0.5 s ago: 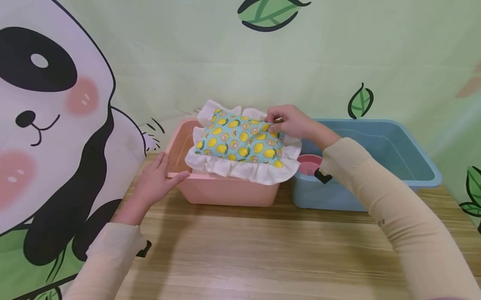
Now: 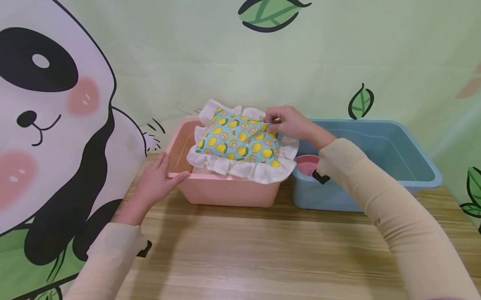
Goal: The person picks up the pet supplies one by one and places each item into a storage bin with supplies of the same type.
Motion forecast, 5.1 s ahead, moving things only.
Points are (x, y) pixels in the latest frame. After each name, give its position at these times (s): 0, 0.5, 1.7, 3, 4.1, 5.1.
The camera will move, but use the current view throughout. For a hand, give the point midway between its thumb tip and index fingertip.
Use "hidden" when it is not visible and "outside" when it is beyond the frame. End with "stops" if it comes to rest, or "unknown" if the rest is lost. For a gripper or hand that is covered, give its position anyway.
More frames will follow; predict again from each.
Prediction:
lemon-print pillow with white ruffle: (242, 141) (242, 140) (244, 138) (232, 153) (224, 155) (221, 155)
right hand: (264, 130) (262, 129) (261, 124) (245, 139) (236, 140) (232, 138)

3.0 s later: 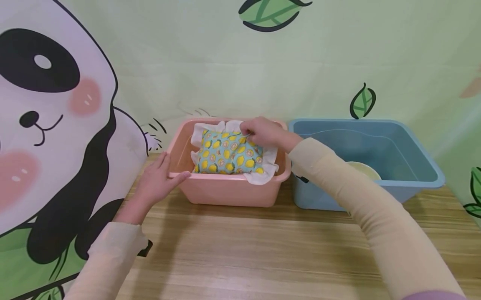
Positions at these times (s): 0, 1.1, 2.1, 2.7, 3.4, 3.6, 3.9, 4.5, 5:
lemon-print pillow with white ruffle: (232, 153) (225, 155) (222, 155) (223, 149) (222, 157) (222, 158) (226, 160) (230, 161) (230, 162)
right hand: (246, 139) (237, 140) (232, 138) (234, 133) (230, 140) (232, 142) (236, 145) (241, 144) (242, 146)

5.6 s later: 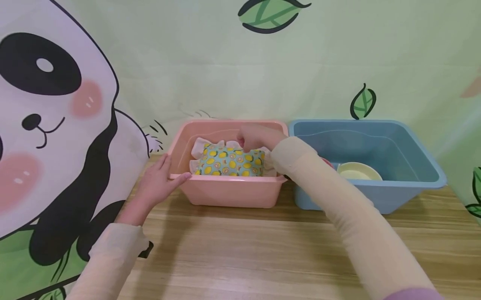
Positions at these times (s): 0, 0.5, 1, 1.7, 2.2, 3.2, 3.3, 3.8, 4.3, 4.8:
right hand: (242, 151) (242, 154) (246, 160) (253, 163) (258, 165) (271, 165) (273, 164) (277, 163) (286, 158) (296, 156)

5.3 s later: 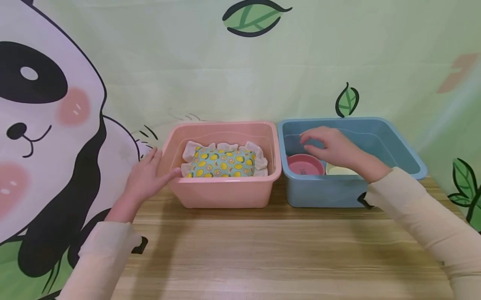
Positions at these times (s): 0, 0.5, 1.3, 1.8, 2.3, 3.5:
left hand: (173, 158) (172, 153) (173, 151) (173, 152) (168, 153) (160, 152)
right hand: (296, 147) (312, 145) (331, 140) (347, 135) (357, 133) (373, 126)

